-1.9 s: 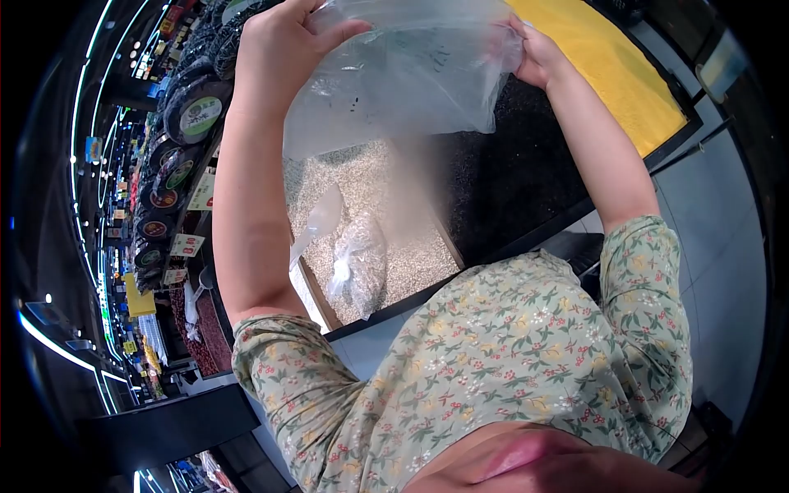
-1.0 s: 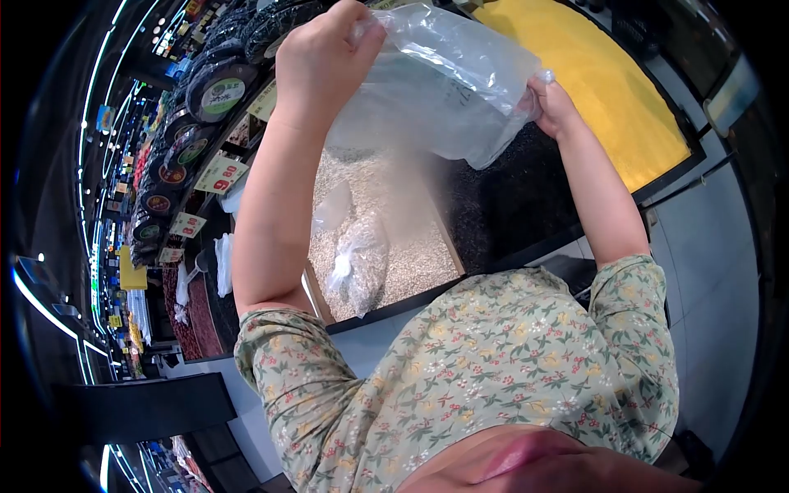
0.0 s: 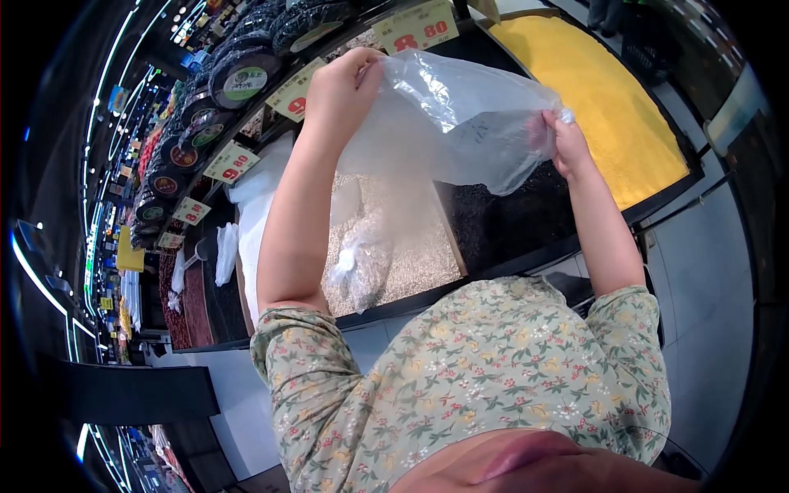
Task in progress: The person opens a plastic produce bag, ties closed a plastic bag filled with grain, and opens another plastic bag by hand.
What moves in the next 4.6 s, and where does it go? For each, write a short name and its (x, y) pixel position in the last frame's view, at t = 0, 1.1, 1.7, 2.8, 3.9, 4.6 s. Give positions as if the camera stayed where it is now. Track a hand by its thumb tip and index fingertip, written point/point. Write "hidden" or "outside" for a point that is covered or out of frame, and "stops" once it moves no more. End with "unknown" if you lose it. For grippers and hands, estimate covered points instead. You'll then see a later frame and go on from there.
empty translucent plastic produce bag: (456, 121) (468, 255) (431, 290) (427, 306) (503, 137) (495, 103)
left hand: (378, 67)/(376, 62) (451, 267)/(451, 255) (419, 299)/(437, 293) (381, 322)/(398, 299) (420, 261)/(424, 256) (447, 274)/(448, 270)
right hand: (545, 110)/(537, 106) (446, 297)/(445, 279) (465, 285)/(449, 247) (478, 292)/(467, 279) (551, 159)/(547, 155) (605, 200)/(601, 197)

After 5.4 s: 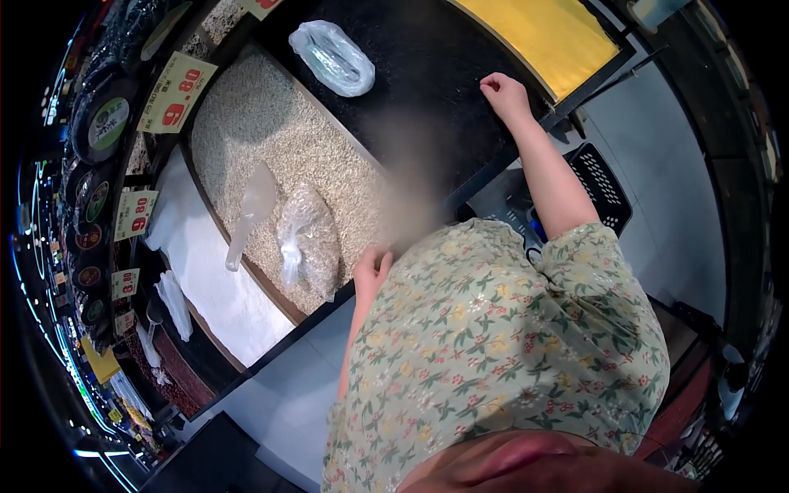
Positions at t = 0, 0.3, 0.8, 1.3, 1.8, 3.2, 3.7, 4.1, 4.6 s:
left hand: (389, 255)/(386, 250) (390, 252)/(388, 248) (390, 249)/(389, 247) (385, 251)/(381, 244) (384, 207)/(404, 202) (362, 209)/(389, 202) (382, 209)/(407, 207) (376, 210)/(403, 205) (376, 212)/(403, 207)
right hand: (483, 87)/(484, 83) (477, 88)/(479, 83) (471, 91)/(474, 87) (474, 102)/(478, 100) (395, 234)/(394, 229) (455, 110)/(458, 107) (394, 241)/(393, 236) (458, 174)/(459, 168) (479, 167)/(482, 164)

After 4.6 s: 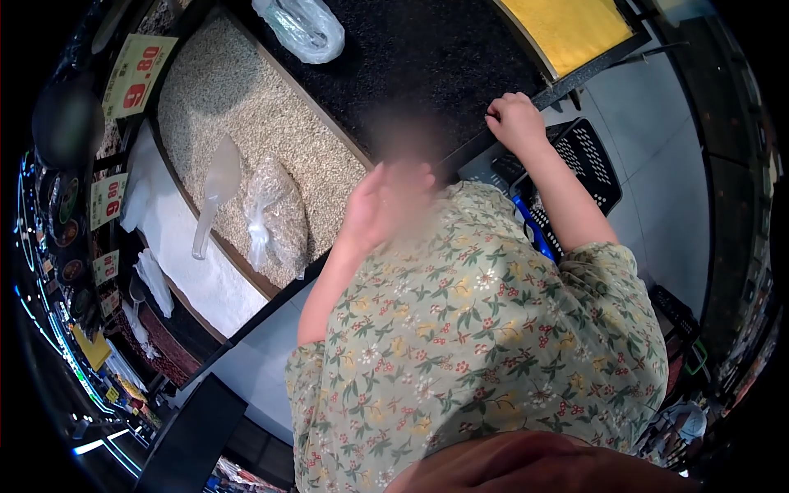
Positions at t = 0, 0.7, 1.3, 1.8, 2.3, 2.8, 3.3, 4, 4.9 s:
knotted plastic bag of grain: (276, 216) (276, 216) (276, 216) (276, 216) (276, 216) (276, 216) (276, 216) (285, 219) (285, 237)
left hand: (379, 165)/(413, 159) (372, 169)/(404, 162) (360, 180)/(388, 168) (364, 197)/(379, 183) (250, 264)/(247, 251) (175, 294)/(176, 289) (253, 248)/(241, 241) (288, 260)/(263, 254) (291, 269)/(270, 260)
right hand: (492, 117)/(495, 114) (494, 108)/(495, 108) (383, 183)/(385, 179) (361, 226)/(351, 217) (356, 202)/(349, 199) (377, 211)/(373, 207) (405, 187)/(396, 180) (384, 226)/(382, 221) (229, 219)/(199, 205)

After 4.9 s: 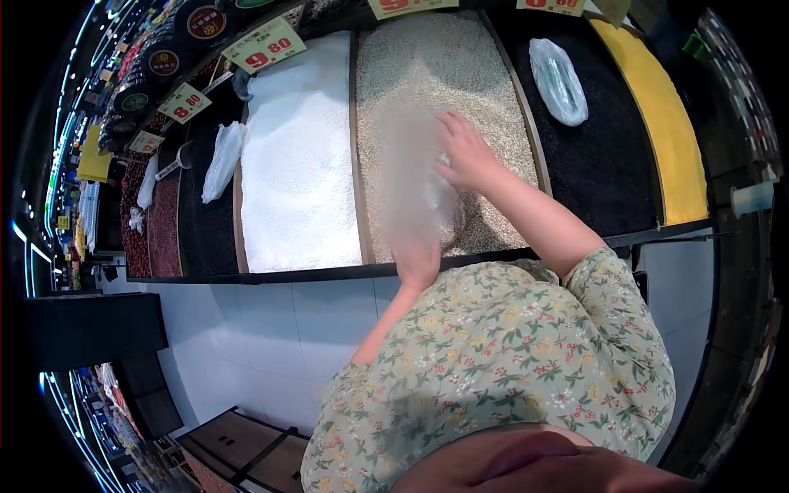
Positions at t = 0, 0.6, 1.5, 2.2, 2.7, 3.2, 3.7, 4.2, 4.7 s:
clear plastic scoop: hidden hidden (632, 208) (617, 183) (610, 195) stops
right hand: (440, 157)/(434, 123) (456, 152)/(459, 144) (634, 203)/(639, 201) (616, 170)/(623, 168) (613, 185)/(623, 176) (611, 188)/(620, 176) (639, 176)/(635, 158) (570, 70)/(564, 52) (535, 50)/(532, 30)

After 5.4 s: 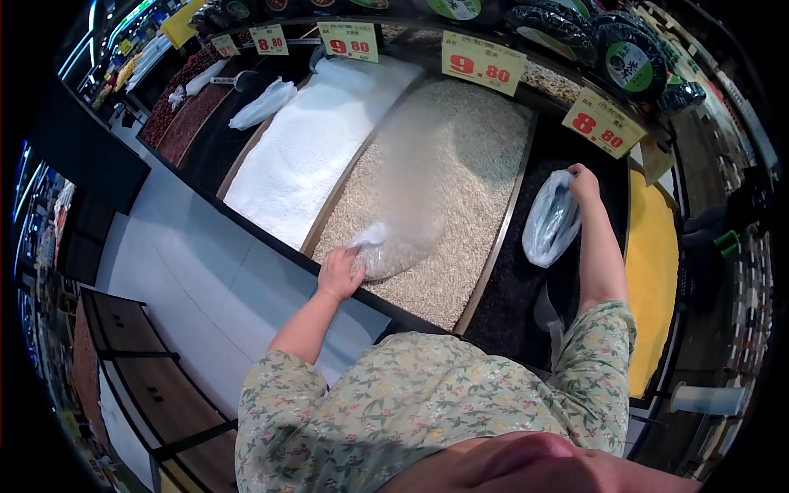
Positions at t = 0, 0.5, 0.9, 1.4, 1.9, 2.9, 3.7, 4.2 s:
empty translucent plastic produce bag: (551, 219) (567, 203) (573, 221) (511, 275) (511, 287) (502, 293) (504, 291) (494, 277)
left hand: (363, 268)/(357, 247) (366, 268)/(360, 247) (364, 273)/(353, 251) (477, 292)/(481, 262) (477, 282)/(486, 272) (488, 298)/(485, 291) (473, 284)/(479, 273) (459, 255)/(462, 258)
right hand: (574, 181)/(571, 170) (617, 194)/(616, 191) (631, 243)/(630, 240) (580, 305)/(580, 282) (594, 328)/(586, 304) (577, 314)/(590, 308) (586, 315)/(589, 298) (575, 296)/(575, 293)

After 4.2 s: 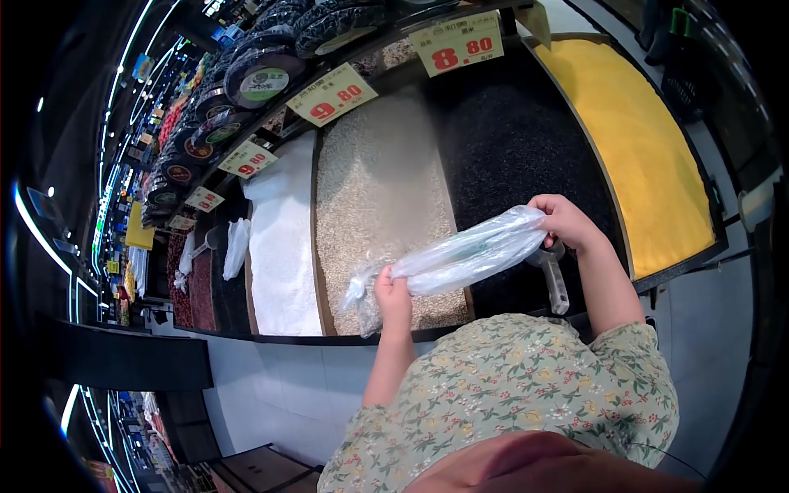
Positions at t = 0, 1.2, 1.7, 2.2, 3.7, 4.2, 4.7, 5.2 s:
empty translucent plastic produce bag: (471, 251) (446, 102) stops
knotted plastic bag of grain: (367, 293) (367, 293) (380, 282) (380, 281) (376, 289) (386, 289) (386, 290) (347, 298)
left hand: (401, 270)/(406, 270) (347, 306)/(342, 300) (360, 292)/(346, 287) (360, 298)/(357, 290) (362, 312)/(360, 303) (362, 323)/(360, 317) (369, 312)/(371, 306) (314, 332)/(314, 324)
right hand: (529, 225)/(528, 222) (603, 169)/(591, 164) (626, 196)/(614, 187) (617, 244)/(604, 231) (365, 307)/(364, 302) (394, 295)/(392, 288) (374, 343)/(379, 333) (354, 327)/(353, 305)

